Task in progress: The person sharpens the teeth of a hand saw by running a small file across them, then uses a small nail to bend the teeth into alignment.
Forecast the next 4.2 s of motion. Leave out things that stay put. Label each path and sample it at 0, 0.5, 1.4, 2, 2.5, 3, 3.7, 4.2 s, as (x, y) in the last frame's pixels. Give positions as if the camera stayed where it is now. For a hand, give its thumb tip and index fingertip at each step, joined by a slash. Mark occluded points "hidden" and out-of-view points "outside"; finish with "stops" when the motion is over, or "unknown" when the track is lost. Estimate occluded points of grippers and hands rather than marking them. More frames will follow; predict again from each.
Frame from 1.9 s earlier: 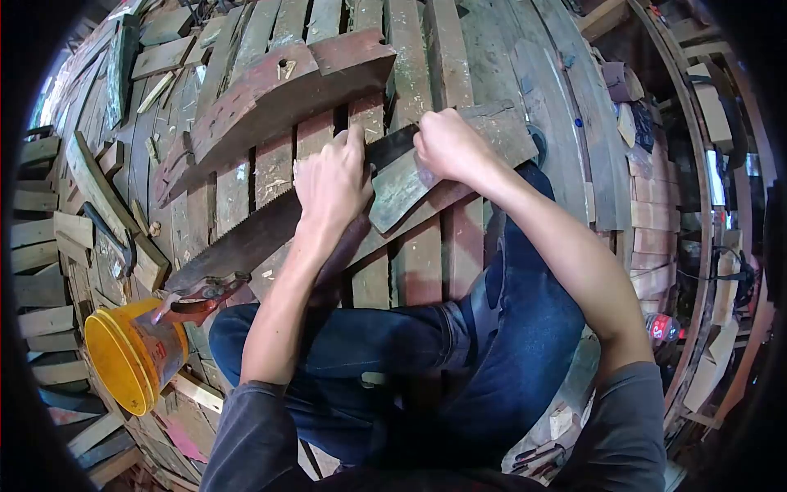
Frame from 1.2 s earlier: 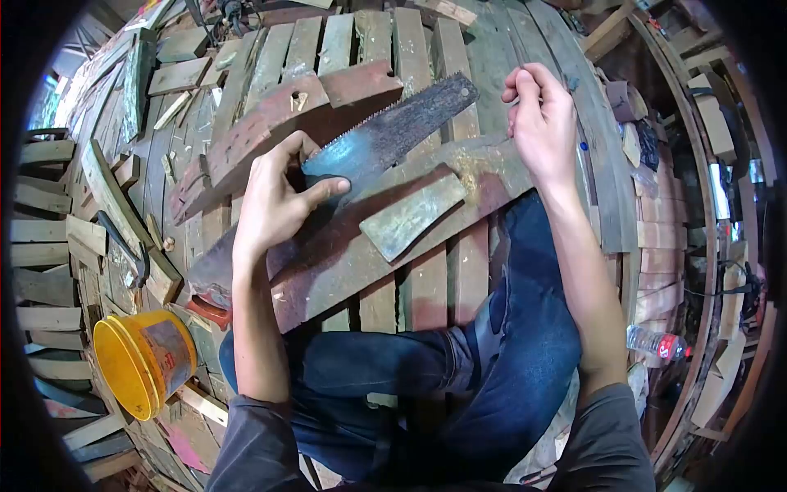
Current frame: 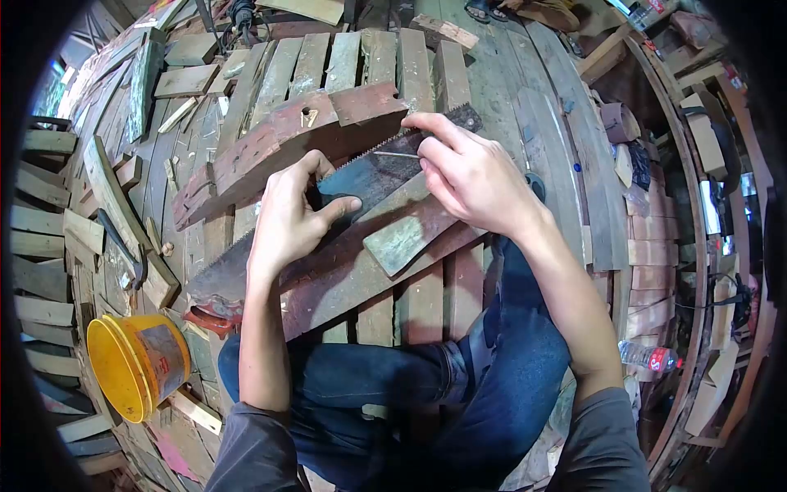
hand saw with red handle: (338, 184) (337, 187) (336, 192) (343, 195) (270, 249) stops
small thin metal file: (402, 155) (404, 153) (381, 177) (380, 178) (399, 163) (395, 168) stops
right hand: (430, 169)/(433, 159) (429, 167)/(432, 157) (408, 185)/(411, 177) (407, 186)/(412, 175) (414, 174)/(426, 172) (407, 182)/(423, 179) (405, 180)/(423, 178) (400, 187)/(416, 185)

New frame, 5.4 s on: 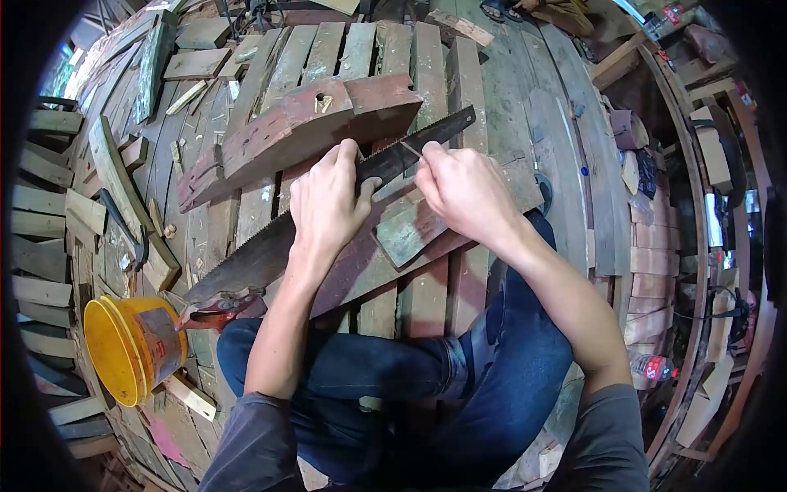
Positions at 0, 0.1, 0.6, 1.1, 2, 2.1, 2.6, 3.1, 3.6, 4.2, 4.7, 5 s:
hand saw with red handle: (282, 234) (281, 234) (283, 235) (297, 241) (293, 240) (293, 239) (290, 238) (288, 234) (282, 234) (299, 256) (305, 250) (306, 245)
small thin metal file: (413, 150) (411, 151) (408, 151) (414, 159) (410, 150) (411, 149) (426, 141) (416, 154) (415, 153) (430, 157) (422, 167) (423, 166)
left hand: (377, 180)/(351, 161) (377, 180)/(351, 161) (375, 180)/(353, 162) (373, 191)/(364, 167) (374, 180)/(357, 165) (373, 180)/(356, 164) (369, 180)/(354, 163) (374, 178)/(355, 163) (377, 182)/(354, 163) (372, 193)/(363, 172) (378, 198)/(372, 177) (379, 201)/(375, 181)
right hand: (422, 165)/(436, 168) (420, 167)/(433, 169) (415, 170)/(430, 170) (419, 169)/(433, 178) (421, 147)/(426, 174) (422, 146)/(431, 174) (434, 156)/(448, 170) (427, 168)/(440, 175) (422, 168)/(437, 172) (442, 163)/(455, 169) (433, 166)/(452, 171) (431, 166)/(449, 171)

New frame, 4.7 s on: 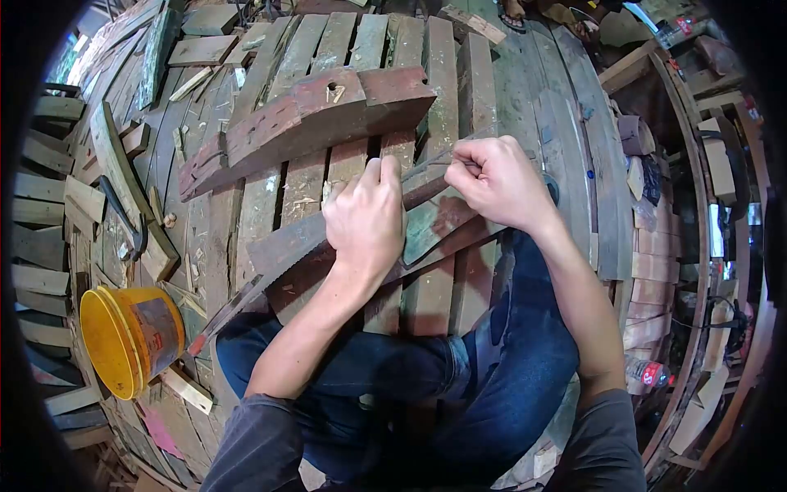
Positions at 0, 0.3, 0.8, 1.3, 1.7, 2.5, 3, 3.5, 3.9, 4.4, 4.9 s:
hand saw with red handle: (314, 245) (315, 240) (318, 242) (320, 240) (321, 240) (322, 241) (320, 241) (318, 240) (317, 240) (301, 231) (295, 232)
small thin metal file: (440, 164) (440, 162) (442, 170) (448, 171) (449, 172) (442, 174) (441, 173) (446, 166) (442, 169) (458, 141) (462, 146)
left hand: (391, 193)/(386, 171) (392, 196)/(389, 176) (394, 197)/(391, 184) (394, 200)/(395, 187) (396, 202)/(395, 187) (396, 201)/(395, 187) (396, 200)/(394, 185) (395, 197)/(391, 182) (395, 197)/(392, 180) (407, 193)/(392, 175) (398, 189)/(380, 170)
right hand: (452, 164)/(470, 169) (450, 163)/(467, 169) (457, 164)/(476, 169) (461, 159)/(478, 165) (459, 162)/(474, 167) (457, 166)/(477, 169) (455, 166)/(472, 171) (456, 160)/(473, 169) (452, 165)/(464, 175) (470, 139)/(483, 154) (470, 147)/(478, 159)

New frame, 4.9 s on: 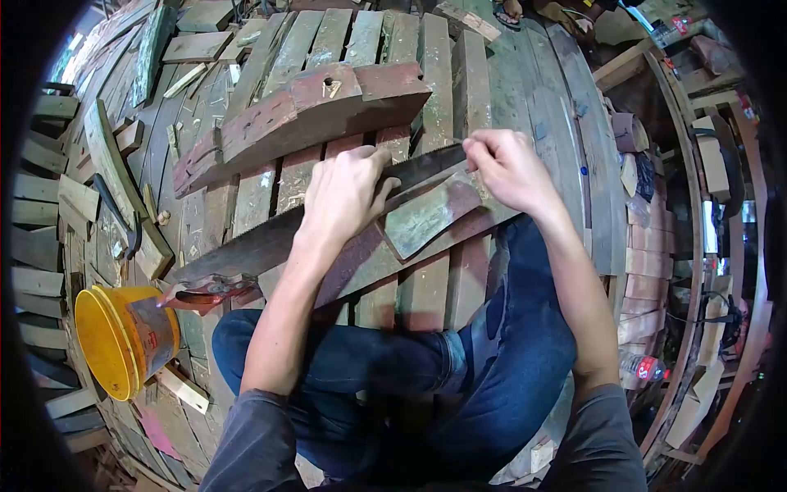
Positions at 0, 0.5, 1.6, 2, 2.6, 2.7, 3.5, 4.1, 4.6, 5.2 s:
hand saw with red handle: (291, 226) (302, 246) (302, 237) stops
small thin metal file: (459, 140) (513, 149) (455, 173) (455, 173) (454, 175) (454, 175) (449, 170) (467, 160) (459, 175) (459, 173)
left hand: (394, 183)/(377, 164) (416, 198)/(400, 182) stops
right hand: (467, 141)/(474, 153) (526, 152)/(528, 173) (462, 182)/(469, 189) (461, 184)/(470, 195) (462, 189)/(472, 195) (460, 191)/(471, 196) (458, 195)/(466, 197) (476, 173)/(479, 181) (469, 186)/(478, 193) (469, 185)/(477, 189)

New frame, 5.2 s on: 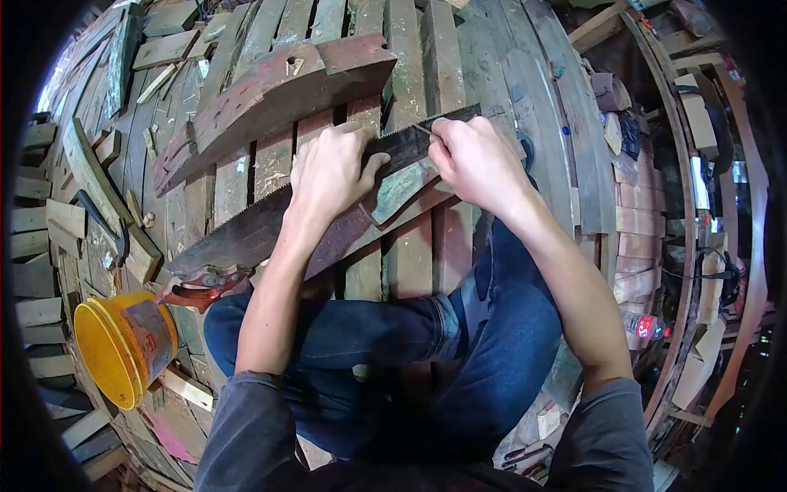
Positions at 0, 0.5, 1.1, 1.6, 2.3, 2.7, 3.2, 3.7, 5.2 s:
small thin metal file: (424, 130) (423, 127) (413, 134) (434, 136) (431, 133) (442, 124) (432, 136) stops
left hand: (385, 158)/(366, 141) (381, 157)/(364, 143) (392, 168)/(375, 157) (386, 161)/(365, 149) stops
right hand: (435, 140)/(445, 145) (432, 135)/(434, 154) (431, 137)/(429, 154) (454, 141)/(460, 149) (447, 147)/(457, 151) (449, 138)/(458, 141) (448, 152)/(457, 152) stops

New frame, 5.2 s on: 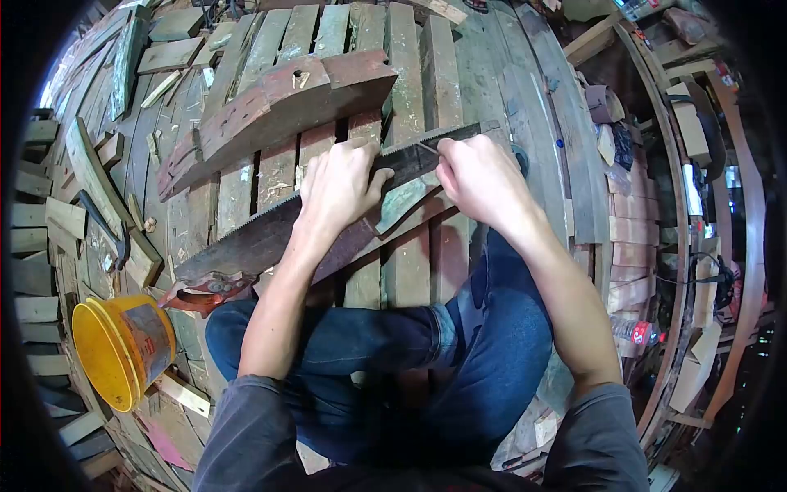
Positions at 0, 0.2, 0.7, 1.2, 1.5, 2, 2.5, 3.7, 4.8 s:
right hand: (442, 164)/(453, 166) (444, 160)/(456, 163) (447, 162)/(456, 164) (447, 162)/(457, 165) (439, 166)/(451, 168) (439, 166)/(452, 167) (439, 166)/(452, 168) (429, 153)/(443, 161) (427, 161)/(440, 165)

